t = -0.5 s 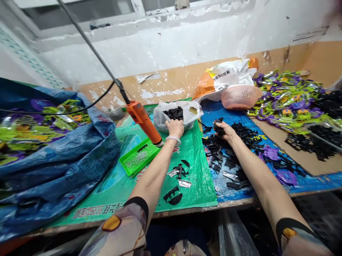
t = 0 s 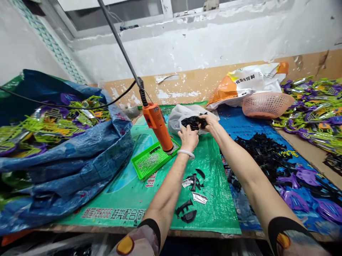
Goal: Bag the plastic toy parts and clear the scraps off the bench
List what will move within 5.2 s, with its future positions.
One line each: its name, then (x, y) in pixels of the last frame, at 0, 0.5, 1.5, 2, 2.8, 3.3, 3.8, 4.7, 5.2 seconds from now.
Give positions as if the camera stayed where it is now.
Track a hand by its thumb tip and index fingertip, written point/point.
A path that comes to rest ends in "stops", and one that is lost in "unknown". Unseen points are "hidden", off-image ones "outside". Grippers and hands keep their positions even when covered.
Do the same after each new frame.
green woven sack sheet: (163, 178) (163, 178) (155, 180) (156, 182) (157, 183) (158, 175) stops
handful of black plastic parts: hidden hidden (227, 134) (215, 133) (218, 147) (214, 146) (226, 144) (230, 137) (187, 121)
left hand: (196, 135)/(198, 133) (192, 135)/(192, 132) (208, 148)/(207, 139) (207, 150)/(212, 145) (213, 156)/(214, 144) (208, 154)/(211, 143) (214, 156)/(216, 146) (217, 146)/(217, 146) (219, 149)/(220, 148)

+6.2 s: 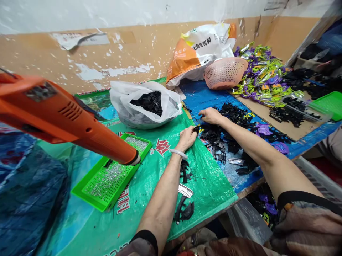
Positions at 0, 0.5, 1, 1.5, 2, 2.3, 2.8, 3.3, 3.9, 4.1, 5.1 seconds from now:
handful of black plastic parts: (196, 129) (204, 135) (191, 132) (199, 133) (199, 129) (198, 129) (195, 128) (190, 127) (185, 128) (187, 127) (193, 125)
left hand: (194, 132)/(197, 132) (205, 140)/(206, 138) (193, 131)/(192, 124) (200, 136)/(201, 129) (202, 137)/(203, 131) (201, 137)/(203, 134) (196, 132)/(195, 122) (195, 126)/(192, 123) (180, 117)/(184, 121) (180, 117)/(185, 119) (179, 120)/(191, 117)
right hand: (203, 118)/(199, 115) (211, 123)/(206, 121) (205, 122)/(203, 118) (202, 120)/(203, 122) (208, 125)/(205, 121) (206, 125)/(205, 124) (217, 134)/(214, 134) (206, 122)/(204, 116) (196, 125)/(197, 124) (198, 131)/(195, 126) (190, 131)/(190, 123)

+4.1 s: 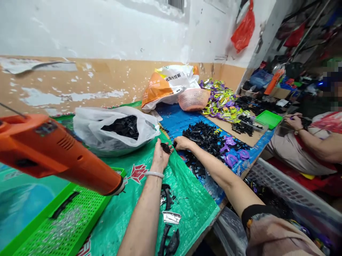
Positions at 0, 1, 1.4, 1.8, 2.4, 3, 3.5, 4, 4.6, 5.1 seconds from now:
handful of black plastic parts: (166, 148) (172, 146) (135, 126) hidden hidden hidden hidden hidden hidden hidden
left hand: (158, 140)/(163, 141) (157, 142)/(170, 138) (157, 143)/(168, 141) (165, 143)/(169, 143) (178, 144)/(177, 144) (176, 144)/(176, 145) (176, 144)/(176, 145) (175, 143)/(174, 143) (163, 143)/(165, 144) (168, 140)/(172, 143)
right hand: (178, 150)/(174, 146) (170, 151)/(169, 143) (136, 133)/(131, 127) (104, 127)/(103, 124) (187, 144)/(188, 142) (190, 126)/(190, 126) (182, 130)/(183, 127) unknown

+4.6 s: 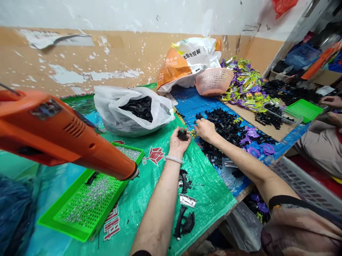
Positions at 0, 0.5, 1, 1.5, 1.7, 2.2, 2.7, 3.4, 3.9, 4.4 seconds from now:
stack of black plastic parts: (183, 135) (187, 137) (190, 138) (195, 140) (194, 140) (198, 142) (203, 154) (182, 178) (186, 182) (188, 182)
left hand: (179, 127)/(181, 129) (184, 125)/(188, 129) (192, 130)/(191, 130) (198, 131)/(197, 128) (199, 133)/(196, 131) (202, 132)/(202, 133) (204, 143)/(201, 146) (179, 165)/(183, 168) (184, 168)/(187, 170) (185, 170)/(190, 168)
right hand: (194, 127)/(195, 126) (195, 129)/(193, 128) (212, 133)/(209, 134) (203, 137)/(199, 134) (214, 144)/(212, 140) (218, 141)/(218, 138) (226, 137)/(223, 135) (225, 133)/(224, 134) (223, 139)/(222, 138) (220, 138)/(218, 137)

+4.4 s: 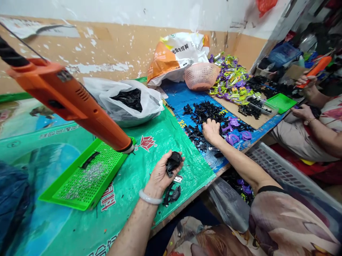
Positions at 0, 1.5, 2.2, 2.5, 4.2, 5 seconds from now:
stack of black plastic parts: (174, 162) (175, 162) (175, 162) (173, 161) (179, 120) hidden
left hand: (171, 152)/(176, 151) (172, 151)/(175, 153) (172, 151)/(174, 153) (170, 150)/(173, 152) (148, 143)/(161, 145) (144, 150)/(149, 149)
right hand: (204, 127)/(203, 127) (204, 126)/(208, 123) (192, 137)/(190, 138) (196, 132)/(195, 132) (177, 108)/(177, 115) unknown

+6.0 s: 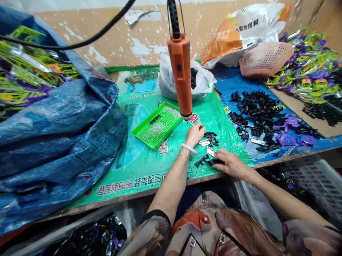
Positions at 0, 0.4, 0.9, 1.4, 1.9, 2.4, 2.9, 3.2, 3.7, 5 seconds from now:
black half-round plastic part: (214, 162) (227, 106) hidden hidden hidden hidden hidden hidden hidden hidden
black pronged plastic strip: (202, 161) (202, 161) (202, 161) (202, 161) (204, 160) (202, 163) (208, 151) (220, 156) (229, 141) (234, 141)
bunch of black plastic scraps: (211, 139) (211, 139) (211, 139) (211, 139) (211, 139) (211, 139) (211, 139) (211, 139) (210, 138) (208, 126)
left hand: (204, 129)/(206, 130) (203, 129)/(205, 130) (203, 129)/(204, 129) (203, 127)/(203, 128) (202, 163)/(203, 160) (201, 167)/(200, 163) (209, 155)/(208, 150) (223, 157)/(224, 153) (210, 145)/(211, 135) (210, 131)/(213, 127)
right hand: (211, 167)/(213, 166) (223, 110)/(226, 108) unknown

